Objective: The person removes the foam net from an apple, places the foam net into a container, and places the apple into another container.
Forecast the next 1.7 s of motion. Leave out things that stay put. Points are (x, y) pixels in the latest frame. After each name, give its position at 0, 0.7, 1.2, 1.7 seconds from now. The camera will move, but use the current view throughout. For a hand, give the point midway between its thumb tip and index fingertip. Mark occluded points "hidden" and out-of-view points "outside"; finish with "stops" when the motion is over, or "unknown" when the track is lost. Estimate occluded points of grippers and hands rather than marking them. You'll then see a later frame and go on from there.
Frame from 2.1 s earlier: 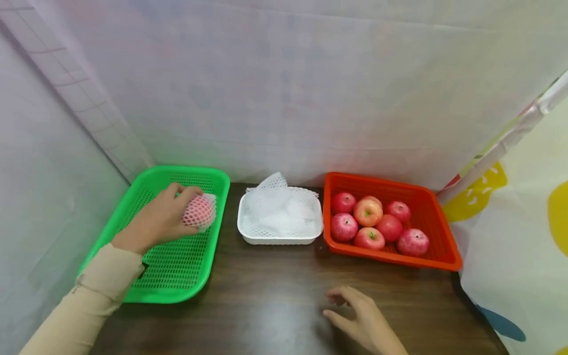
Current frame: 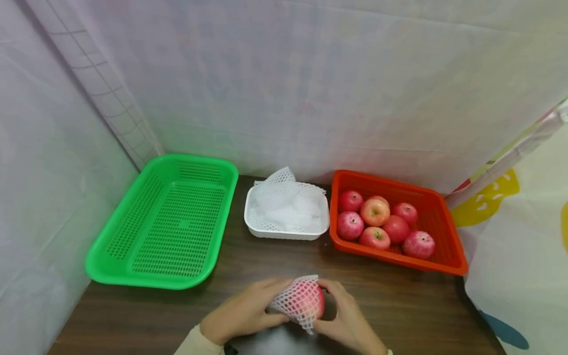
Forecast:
red apple: (307, 300) (332, 280) (378, 273) (363, 279)
white foam net: (297, 301) (306, 293) (281, 278) (293, 170)
left hand: (292, 297) (291, 304) (265, 278) (276, 175)
right hand: (310, 300) (334, 282) (377, 274) (364, 279)

